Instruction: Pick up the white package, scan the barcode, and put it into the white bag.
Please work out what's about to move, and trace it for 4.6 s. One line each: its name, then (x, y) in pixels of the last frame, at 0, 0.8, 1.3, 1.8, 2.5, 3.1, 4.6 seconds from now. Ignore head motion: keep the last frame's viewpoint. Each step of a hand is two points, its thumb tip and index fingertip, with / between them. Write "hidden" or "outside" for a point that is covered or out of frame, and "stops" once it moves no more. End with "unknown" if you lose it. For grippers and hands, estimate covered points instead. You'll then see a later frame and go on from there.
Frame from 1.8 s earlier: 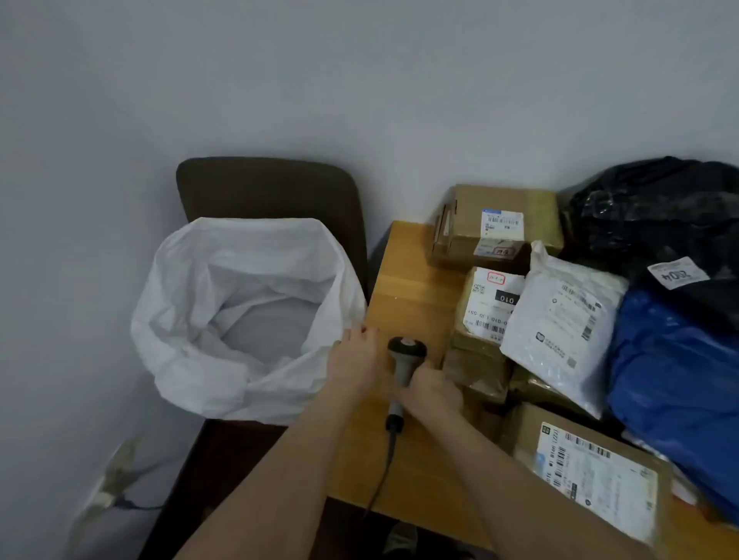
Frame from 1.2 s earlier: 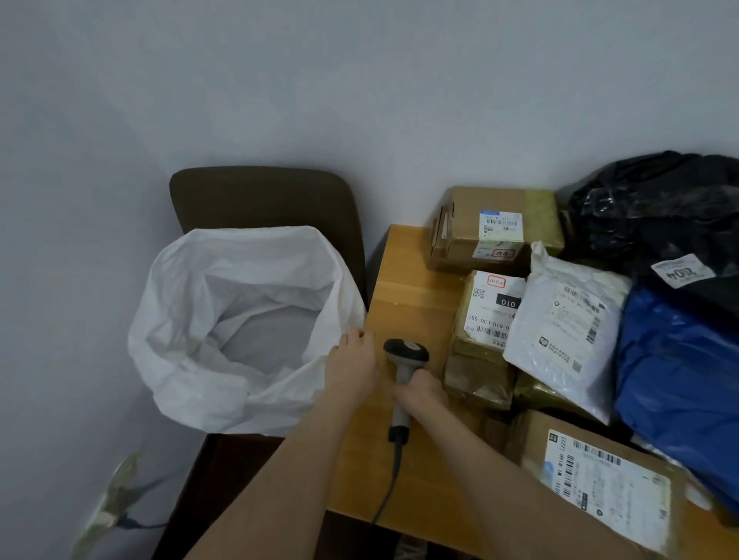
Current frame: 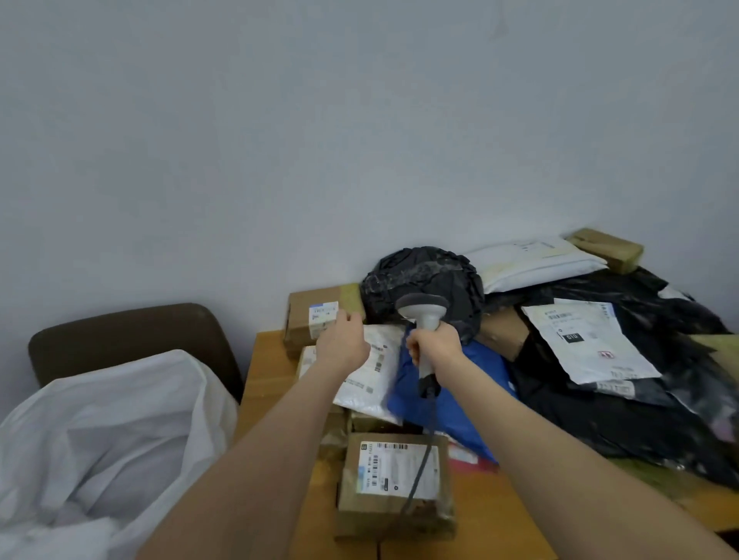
gray and black barcode scanner: (424, 319) (415, 347) (369, 315) (325, 344) (297, 365) (272, 373) (216, 368)
small white plastic package: (367, 372) (367, 365) (320, 343) (281, 337) (258, 355) (227, 369) (148, 451)
left hand: (362, 338)/(357, 318) (355, 354)/(341, 361) (297, 340)/(295, 341) (258, 346)/(256, 345) (238, 363)/(236, 362) (207, 377)/(206, 378) (145, 439)/(148, 437)
right hand: (409, 343)/(413, 342) (399, 362)/(407, 362) (355, 334)/(358, 334) (304, 359)/(308, 360) (277, 390)/(275, 396) (249, 398)/(249, 400) (200, 374)/(205, 380)

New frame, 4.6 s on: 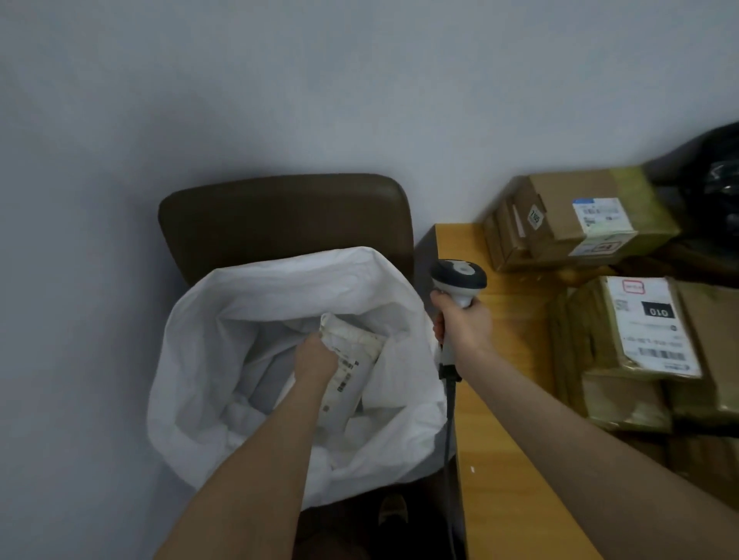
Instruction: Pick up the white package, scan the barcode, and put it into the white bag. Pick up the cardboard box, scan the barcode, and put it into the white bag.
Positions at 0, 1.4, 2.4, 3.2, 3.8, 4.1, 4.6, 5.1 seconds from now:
gray and black barcode scanner: (458, 288) outside outside outside (680, 393) (413, 344) (336, 337) (362, 321)
small box with 010 label: (639, 327) (624, 291) (575, 256) (550, 253) (466, 285) (340, 336) (297, 356) (265, 370)
left hand: (328, 351)/(324, 344) (643, 319)/(593, 309) (599, 306)/(534, 285) (579, 304)/(516, 284) (491, 341)/(453, 329) (338, 374)/(327, 374) (273, 365)/(272, 371) (291, 345)/(291, 346)
right hand: (435, 294)/(439, 303) outside outside outside (635, 431)/(636, 436) (391, 375)/(392, 374) (321, 356)/(321, 361) (341, 337)/(343, 342)

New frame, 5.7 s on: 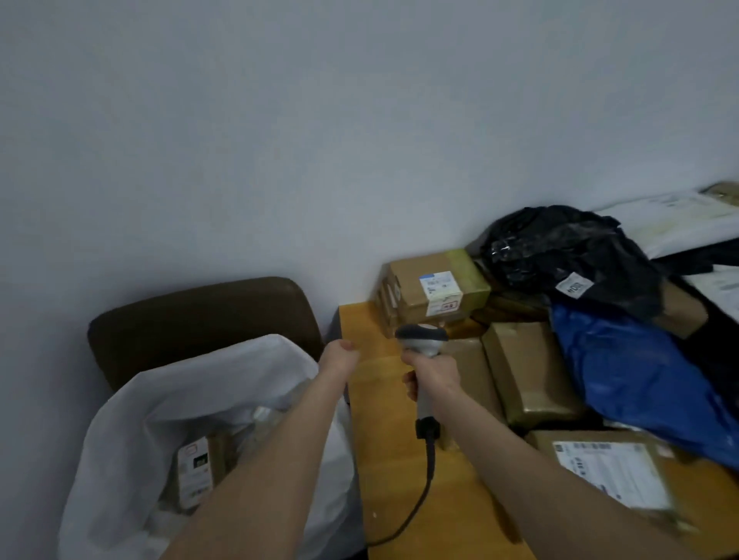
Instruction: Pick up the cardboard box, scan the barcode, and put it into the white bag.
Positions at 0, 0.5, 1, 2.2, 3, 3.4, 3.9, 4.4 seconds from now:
gray and black barcode scanner: (423, 344) (505, 287) (476, 275) (521, 394) (525, 411) (512, 410) (353, 377) (286, 382)
cardboard box with yellow tape and blue-white label: (435, 288) (430, 287) (420, 294) (422, 320) (417, 328) (408, 333) (288, 405) (231, 444)
left hand: (363, 353)/(355, 348) (420, 302)/(400, 299) (406, 289)/(397, 295) (396, 356)/(377, 345) (387, 364)/(368, 353) (376, 370)/(358, 360) (242, 443)/(243, 442) (190, 461)/(183, 460)
right hand: (401, 355)/(404, 368) (483, 301)/(487, 305) (458, 283)/(470, 287) (495, 415)/(496, 433) (501, 442)/(507, 459) (490, 442)/(494, 457) (339, 409)/(338, 414) (272, 398)/(273, 410)

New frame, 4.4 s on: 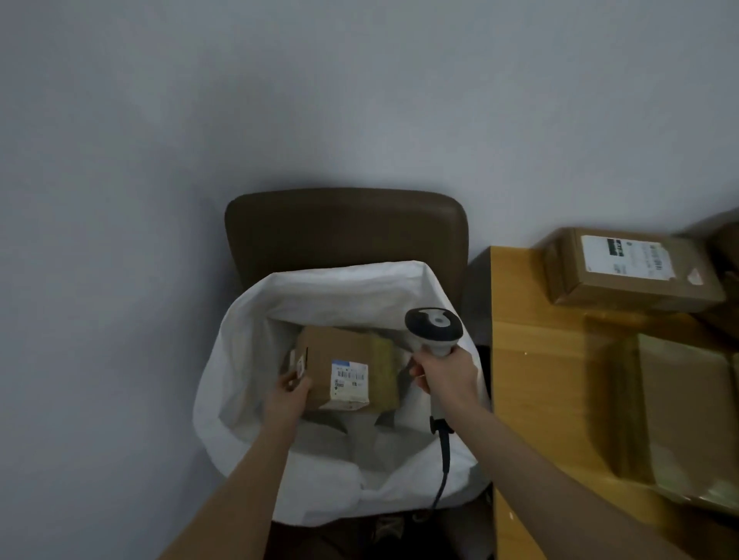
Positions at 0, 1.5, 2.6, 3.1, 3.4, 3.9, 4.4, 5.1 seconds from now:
gray and black barcode scanner: (435, 336) (731, 273) outside (736, 475) outside outside (720, 516) (489, 349)
cardboard box with yellow tape and blue-white label: (345, 369) (384, 368) stops
flat cardboard box with white label and triangular sticker: (633, 268) (628, 263) (621, 297) (608, 343) (602, 366) (592, 379) (592, 385) (370, 385)
left hand: (310, 379)/(302, 374) (610, 259)/(583, 226) (577, 314)/(563, 307) (556, 381)/(537, 349) (548, 396)/(529, 364) (532, 402)/(511, 371) (525, 404)/(505, 375) (332, 385)/(330, 362)
right hand: (416, 350)/(413, 363) (696, 277)/(703, 291) (685, 326)/(714, 339) (668, 485)/(665, 494) (666, 526)/(668, 548) (680, 557)/outside (651, 535)/outside (465, 376)/(467, 376)

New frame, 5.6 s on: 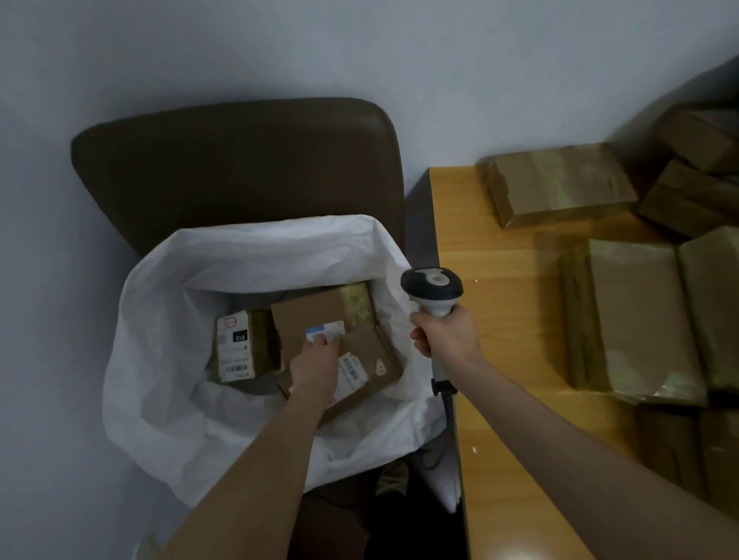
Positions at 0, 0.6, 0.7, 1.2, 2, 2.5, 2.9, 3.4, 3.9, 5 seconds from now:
gray and black barcode scanner: (433, 294) (625, 289) (714, 297) outside (737, 341) (614, 337) (644, 356) (720, 364) outside outside
flat cardboard box with white label and triangular sticker: (352, 371) (398, 421) stops
long tape-wrapped cardboard box: (637, 320) (637, 320) (637, 320) (628, 312) (573, 289) (526, 279) (516, 285) (574, 285) (562, 246) (528, 250)
left hand: (328, 359)/(335, 335) (451, 271)/(455, 249) (507, 272)/(509, 242) (649, 404)/(643, 308) (607, 320)/(554, 293) (568, 322)/(494, 269) (543, 315)/(486, 276) (588, 327)/(560, 316) (601, 332)/(540, 271) (566, 321)/(493, 272)
right hand: (414, 320)/(416, 323) (571, 313)/(577, 336) (648, 315)/(656, 341) outside (683, 347)/(687, 356) (575, 350)/(566, 343) (599, 360)/(592, 359) (669, 379)/(658, 367) outside outside

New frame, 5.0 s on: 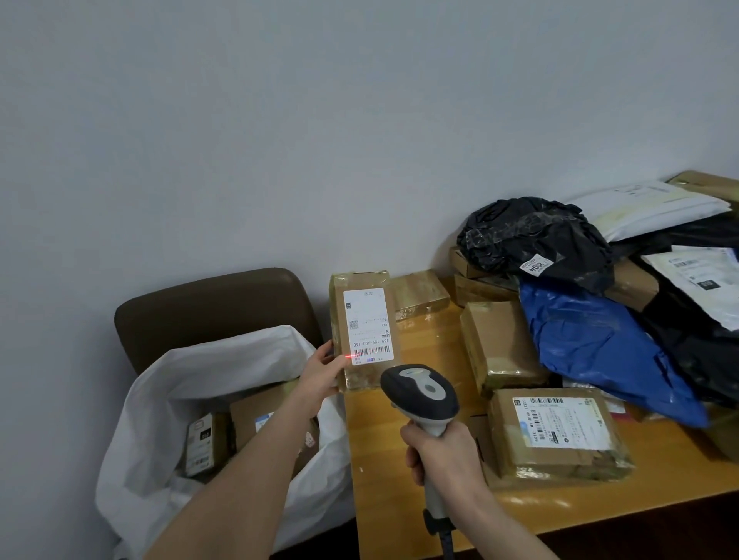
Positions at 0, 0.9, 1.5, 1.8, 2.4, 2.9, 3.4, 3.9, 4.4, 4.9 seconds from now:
gray and black barcode scanner: (424, 406) (296, 378) (242, 389) (254, 394) (313, 328) (430, 288) (432, 296) (439, 288) (417, 305) (425, 320)
long tape-wrapped cardboard box: (364, 329) (266, 407) (183, 434) (196, 429) (193, 415) stops
flat taped cardboard box with red-bordered stickers: (416, 294) (416, 294) (416, 294) (416, 294) (416, 294) (416, 294) (404, 310) (389, 301) (363, 316) (369, 324)
left hand: (357, 353)/(333, 339) (244, 427)/(237, 426) (206, 437)/(191, 409) (215, 443)/(215, 410) (267, 354)/(271, 338) (386, 309)/(380, 292) (402, 302)/(387, 283) (362, 287)/(367, 289) (336, 300)/(341, 290) (338, 324)/(339, 323)
right hand: (405, 436)/(407, 455) (283, 408)/(283, 411) (232, 409)/(231, 411) (245, 413)/(241, 416) (300, 349)/(297, 353) (415, 301)/(412, 305) (415, 302)/(422, 308) (418, 279)/(421, 292) (384, 304)/(396, 311) (393, 335)/(405, 334)

